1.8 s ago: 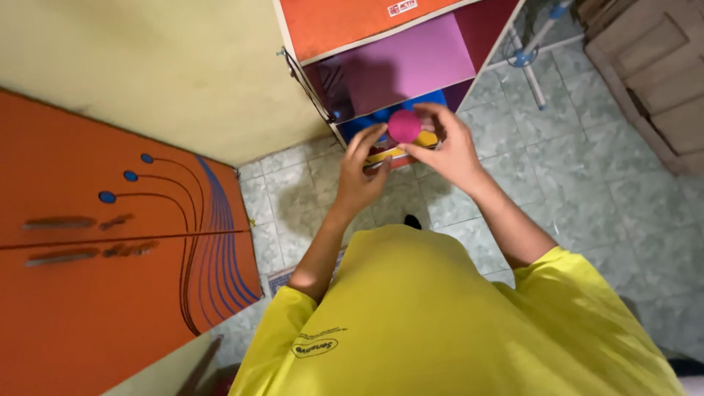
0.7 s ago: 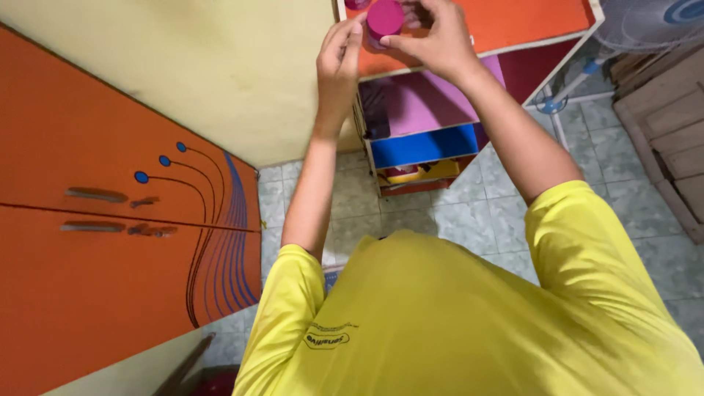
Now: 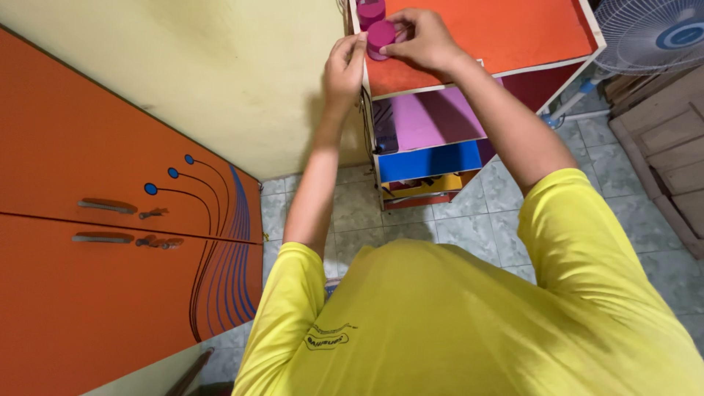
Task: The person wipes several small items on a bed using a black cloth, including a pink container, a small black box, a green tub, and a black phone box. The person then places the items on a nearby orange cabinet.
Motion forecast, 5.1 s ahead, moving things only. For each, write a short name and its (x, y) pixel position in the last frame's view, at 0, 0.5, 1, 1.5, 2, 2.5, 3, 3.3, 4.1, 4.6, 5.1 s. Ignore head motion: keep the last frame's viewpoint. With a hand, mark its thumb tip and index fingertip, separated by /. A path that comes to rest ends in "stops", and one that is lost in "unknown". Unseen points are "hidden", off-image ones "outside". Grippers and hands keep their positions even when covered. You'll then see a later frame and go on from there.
left hand: (361, 40)/(365, 34) (361, 35)/(363, 36) (361, 34)/(363, 30) (363, 62)/(366, 52) (418, 157)/(424, 145) (461, 209)/(469, 204) (528, 286)/(535, 285) (571, 353)/(580, 356) outside outside outside
right hand: (386, 51)/(386, 26) (378, 46)/(385, 19) (378, 46)/(392, 16) (400, 66)/(416, 33) (463, 145)/(472, 127) (513, 227)/(521, 219) (571, 319)/(577, 314) outside outside outside outside

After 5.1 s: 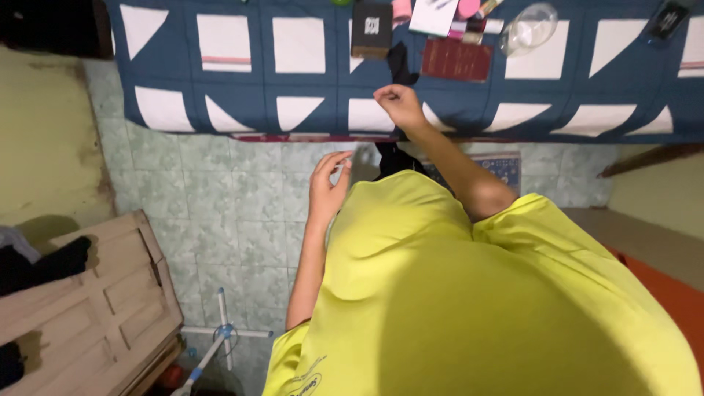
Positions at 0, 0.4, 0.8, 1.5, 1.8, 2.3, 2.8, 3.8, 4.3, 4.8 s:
black cloth: (400, 64) (400, 64) (399, 72) (376, 63) (360, 49) (373, 48) (383, 33) (397, 35) (392, 27) (391, 51)
small black and gold box: (372, 30) (372, 30) (372, 30) (372, 30) (372, 30) (372, 30) (372, 30) (366, 46) (359, 60) (362, 90)
left hand: (348, 162)/(350, 151) (373, 109)/(377, 97) (376, 105)/(379, 97) (365, 81)/(367, 85) (351, 71)/(352, 69) (361, 60)/(363, 49) (354, 39)/(349, 30) (366, 55)/(355, 57) (371, 80)/(343, 74) (343, 109)/(344, 100)
right hand: (377, 96)/(374, 95) (387, 88)/(391, 77) (396, 85)/(396, 80) (385, 86)/(375, 83) (377, 64)/(367, 53) (372, 52)/(369, 43) (396, 37)/(399, 41) (385, 39)/(384, 42) (384, 45)/(381, 39) (380, 71)/(377, 60)

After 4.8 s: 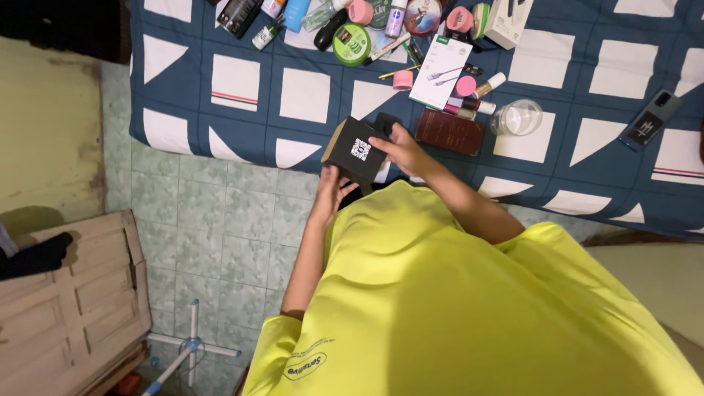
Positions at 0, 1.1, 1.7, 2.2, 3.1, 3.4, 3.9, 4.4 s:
black cloth: (386, 124) (280, 174) (247, 214) (221, 235) (237, 226) (251, 206) (265, 180) (308, 161)
small black and gold box: (355, 152) (287, 217) (247, 228) (239, 236) (247, 230) (256, 214) (277, 189) (299, 166)
left hand: (335, 168)/(338, 156) (294, 248)/(251, 204) (273, 242)/(215, 225) (268, 239)/(214, 228) (267, 226)/(216, 221) (287, 225)/(233, 206) (303, 202)/(250, 180) (329, 182)/(271, 165)
right hand: (374, 140)/(373, 128) (285, 172)/(290, 183) (265, 242)/(257, 223) (244, 286)/(217, 257) (254, 280)/(221, 250) (260, 246)/(233, 210) (283, 234)/(259, 196) (318, 226)/(289, 194)

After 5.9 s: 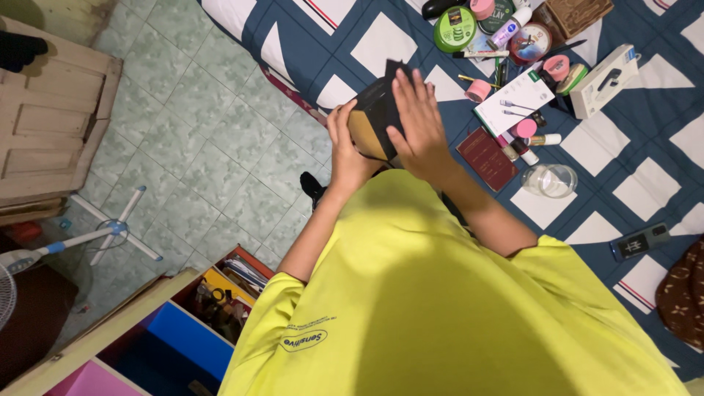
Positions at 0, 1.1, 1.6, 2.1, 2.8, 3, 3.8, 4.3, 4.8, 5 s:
black cloth: (395, 93) (432, 121) (403, 118) (409, 100) (434, 105) (436, 85) (413, 91) (406, 113) stops
small black and gold box: (373, 123) (397, 125) (384, 126) (396, 129) (406, 134) (408, 134) (387, 113) stops
left hand: (387, 152)/(351, 101) (398, 159)/(370, 103) (397, 155)/(369, 103) (406, 159)/(380, 101) (378, 129)/(385, 117) (381, 129)/(386, 114) (394, 133)/(368, 97) (350, 114)/(366, 103) (366, 122)/(365, 100) (368, 127)/(360, 101)
right hand: (389, 128)/(398, 81) (414, 119)/(404, 108) (390, 151)/(388, 114) (393, 141)/(406, 90) (428, 106)/(416, 103) (435, 104)/(425, 84) (405, 133)/(410, 86) (397, 170)/(372, 139) (401, 175)/(375, 144) (407, 154)/(391, 116)

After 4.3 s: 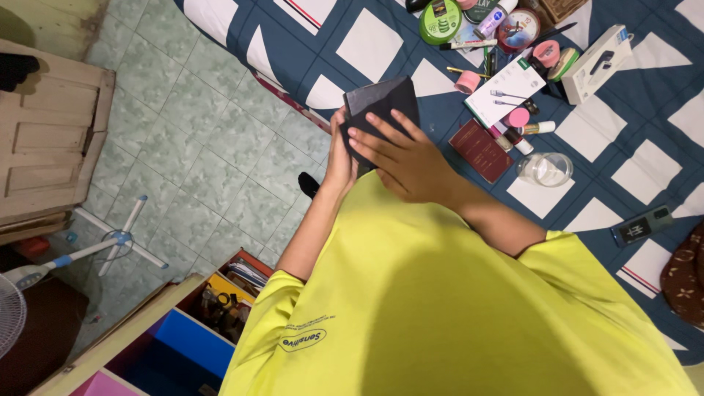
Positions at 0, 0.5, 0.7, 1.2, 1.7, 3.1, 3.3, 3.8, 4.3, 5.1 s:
black cloth: (387, 113) (391, 116) (387, 116) (374, 112) (387, 84) (413, 91) (419, 84) (430, 93) (415, 105) (404, 97)
small black and gold box: (371, 110) (373, 110) (367, 112) (359, 105) (363, 119) (393, 131) (396, 128) (390, 127) (384, 124) (378, 116)
left hand: (334, 116)/(350, 104) (351, 123)/(350, 100) (353, 128)/(344, 102) (344, 129)/(325, 105) (335, 135)/(330, 106) (386, 160)/(379, 116) (396, 177)/(349, 100) (387, 169)/(350, 102) (385, 151)/(355, 98) (394, 149)/(331, 94)
right hand: (382, 171)/(354, 142) (387, 175)/(358, 147) (392, 154)/(373, 117) (373, 157)/(358, 123) (396, 121)/(389, 83) (405, 141)/(409, 102) (411, 136)/(424, 97) (417, 135)/(408, 100) (415, 145)/(409, 110) (416, 128)/(406, 97)

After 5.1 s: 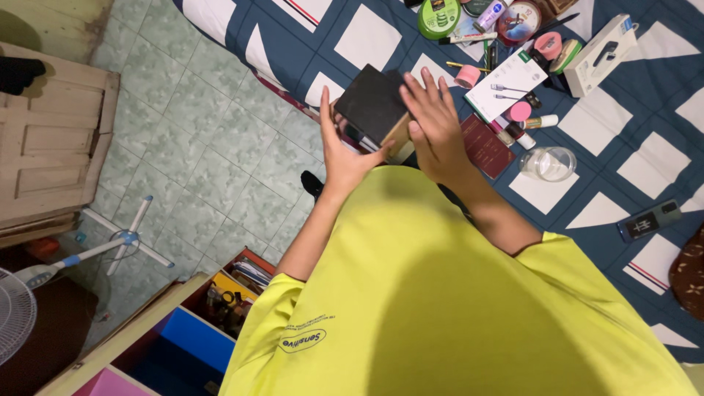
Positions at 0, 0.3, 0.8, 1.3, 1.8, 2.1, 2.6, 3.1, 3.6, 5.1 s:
black cloth: (400, 90) (393, 116) (377, 111) (404, 115) (416, 106) (414, 110) (388, 108) (381, 94) (396, 101) (437, 98)
small black and gold box: (375, 110) (371, 112) (368, 135) (376, 117) (385, 125) (370, 112) (373, 124) (377, 131) (374, 133) (390, 78)
left hand: (392, 143)/(328, 89) (384, 150)/(327, 94) (392, 159)/(336, 101) (397, 155)/(362, 110) (381, 156)/(343, 93) (382, 150)/(328, 99) (383, 157)/(345, 111) (381, 157)/(355, 115) (382, 152)/(395, 145) (395, 106)/(365, 61)
right hand: (414, 121)/(403, 90) (373, 163)/(357, 135) (379, 142)/(374, 99) (385, 149)/(405, 82) (415, 140)/(412, 88) (425, 108)/(408, 99) (384, 140)/(374, 120) (393, 127)/(384, 104) (391, 142)/(380, 128) (418, 139)/(413, 114)

